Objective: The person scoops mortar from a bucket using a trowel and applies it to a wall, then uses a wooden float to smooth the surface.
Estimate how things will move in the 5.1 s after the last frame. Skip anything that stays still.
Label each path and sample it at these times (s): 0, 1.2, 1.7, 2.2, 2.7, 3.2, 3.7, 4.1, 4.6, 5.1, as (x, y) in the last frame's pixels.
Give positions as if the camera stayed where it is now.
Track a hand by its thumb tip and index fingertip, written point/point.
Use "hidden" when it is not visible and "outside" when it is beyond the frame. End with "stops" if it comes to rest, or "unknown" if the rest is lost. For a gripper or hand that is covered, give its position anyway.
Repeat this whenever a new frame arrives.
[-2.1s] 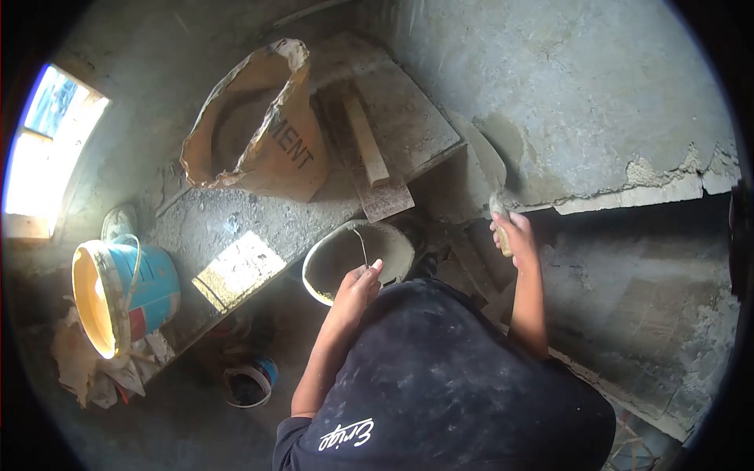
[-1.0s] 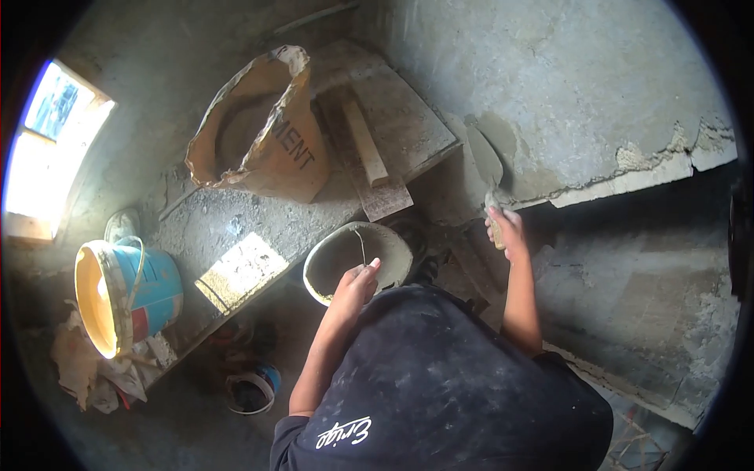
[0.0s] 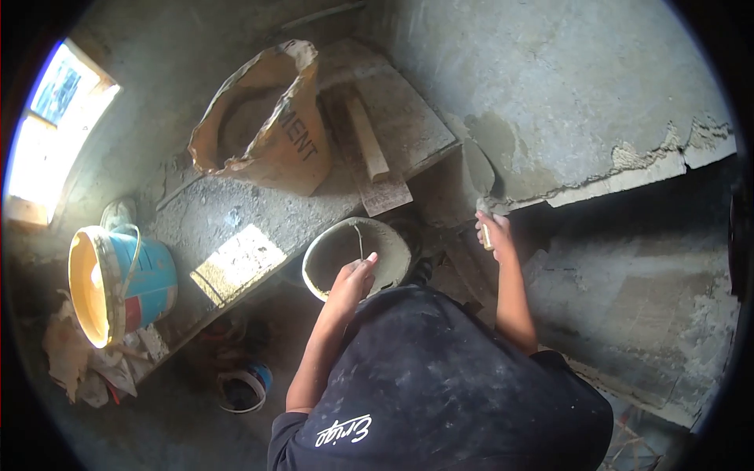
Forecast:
pointed trowel with wooden handle: (482, 191) (487, 173) (487, 175) (481, 203) (418, 273) (371, 282) (406, 272) (463, 226) (493, 188) (501, 146)
left hand: (371, 256)/(365, 278) (376, 254)/(367, 275) (376, 252)/(371, 275) (360, 248)/(362, 276) (317, 241)/(332, 278) (329, 242)/(340, 281) (302, 246)/(323, 283) (328, 234)/(340, 269) (324, 239)/(333, 271) (327, 243)/(335, 271)
right hand: (479, 212)/(479, 220) (486, 199)/(484, 206) (487, 202)/(486, 209) (477, 245)/(480, 236) (453, 289)/(446, 269) (381, 279)/(386, 286) (442, 271)/(430, 282) (483, 268)/(473, 250) (499, 208)/(495, 209) (517, 145)/(507, 158)

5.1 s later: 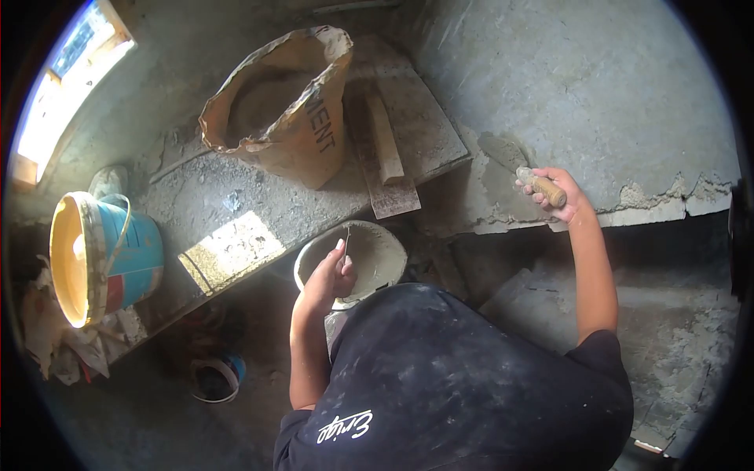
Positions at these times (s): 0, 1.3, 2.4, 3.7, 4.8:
gray mortar bucket with wire handle: (352, 263) (330, 252) (339, 252) (353, 263) (356, 257)
pointed trowel with wooden handle: (520, 168) (520, 166) (524, 182) (485, 202) (504, 187)
left hand: (340, 242)/(344, 272) (343, 242)/(341, 272) (348, 240)/(346, 271) (346, 245)/(347, 271) (358, 243)/(355, 271)
right hand: (535, 170)/(523, 181) (541, 164)/(524, 175) (545, 192)/(523, 191) (476, 222)/(489, 219) (490, 211)/(502, 212)

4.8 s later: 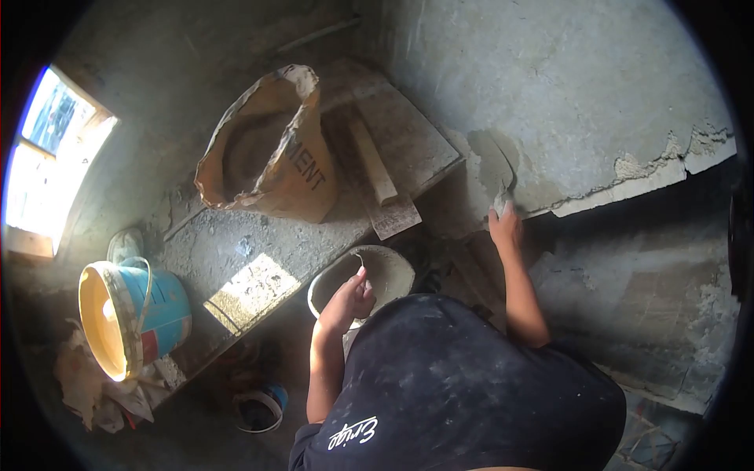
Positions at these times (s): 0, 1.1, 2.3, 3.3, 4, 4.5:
pointed trowel with wooden handle: (500, 183) (490, 201) (483, 186) (489, 185) (494, 193) (486, 196)
right hand: (490, 210)/(503, 208) (480, 223)/(490, 223) (478, 210)/(490, 207) (483, 214)/(495, 205) (485, 217)/(499, 214) (482, 218)/(495, 215)

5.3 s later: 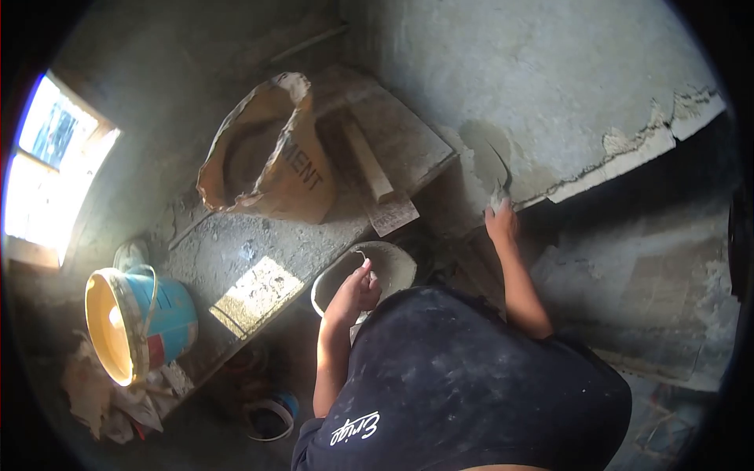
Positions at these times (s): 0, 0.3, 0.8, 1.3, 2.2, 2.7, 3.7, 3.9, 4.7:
gray mortar bucket with wire handle: (364, 280) (361, 286) (370, 300) (418, 355) (468, 401) (464, 399) (419, 337) (405, 309) (386, 261)
pointed trowel with wooden handle: (495, 185) (477, 241) (491, 278) (502, 313) (477, 377) (476, 379) (476, 325) (474, 291) (473, 204)
left hand: (366, 262)/(370, 287) (363, 267)/(367, 290) (382, 291)/(377, 313) (421, 345)/(424, 360) (519, 407)/(497, 419) (525, 408)/(499, 421) (424, 320)/(428, 342) (409, 290)/(411, 313) (394, 261)/(386, 282)
right hand: (487, 209)/(499, 207) (477, 264)/(485, 262) (486, 350)/(488, 351) (503, 337)/(512, 326) (492, 369)/(495, 364) (505, 380)/(493, 370) (493, 349)/(496, 330) (485, 325)/(491, 310) (469, 227)/(471, 231)

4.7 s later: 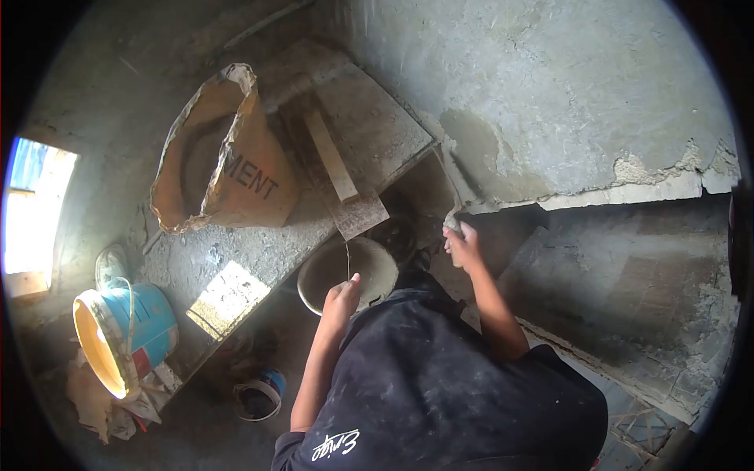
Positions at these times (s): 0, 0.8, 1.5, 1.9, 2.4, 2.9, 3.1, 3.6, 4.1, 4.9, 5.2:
pointed trowel with wooden handle: (452, 203) (470, 191) (464, 196) (460, 201) (457, 205) (468, 209) (471, 228) (482, 216) (470, 207) (460, 217) (478, 205)
left hand: (356, 275)/(347, 298) (357, 276)/(355, 297) (360, 276)/(352, 297) (357, 273)/(353, 296) (360, 273)/(351, 295) (363, 273)/(355, 295) (360, 273)/(356, 296) (368, 272)/(362, 294) stops
right hand: (446, 228)/(448, 232) (461, 222)/(464, 220) (457, 212)/(454, 211) (456, 232)/(455, 230) (454, 232)/(451, 232) (463, 235)/(467, 237) (462, 250)/(466, 253) (474, 239)/(479, 245) (464, 228)/(467, 232) (459, 238)/(459, 240) (476, 228)/(469, 228)

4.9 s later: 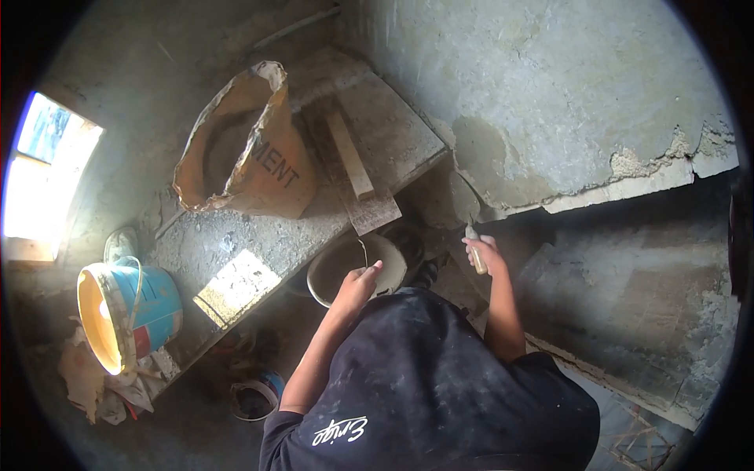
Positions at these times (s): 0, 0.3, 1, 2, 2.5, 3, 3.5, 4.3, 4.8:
gray mortar bucket with wire handle: (357, 271) (358, 270) (359, 272) (351, 272) (351, 270) (351, 269) (338, 277) (326, 277) (321, 279)
pointed trowel with wooden handle: (469, 220) (486, 208) (488, 196) (488, 187) (487, 184) (425, 263) (373, 279) (356, 281) (350, 284)
long wooden float: (350, 160) (350, 160) (350, 160) (350, 160) (350, 160) (350, 160) (350, 160) (490, 159) (511, 188)
left hand: (379, 262)/(372, 284) (380, 264)/(370, 282) (381, 265)/(374, 286) (378, 262)/(374, 284) (380, 260)/(371, 282) (379, 263)/(369, 284) (362, 268)/(357, 288) (355, 279)/(360, 295) (351, 278)/(346, 299)
right hand: (467, 240)/(467, 243) (484, 230)/(477, 230) (486, 219)/(479, 221) (482, 216)/(487, 222) (483, 210)/(487, 218) (437, 287)/(447, 289) (370, 191)/(379, 180) (514, 207)/(501, 155) (523, 238)/(504, 202)

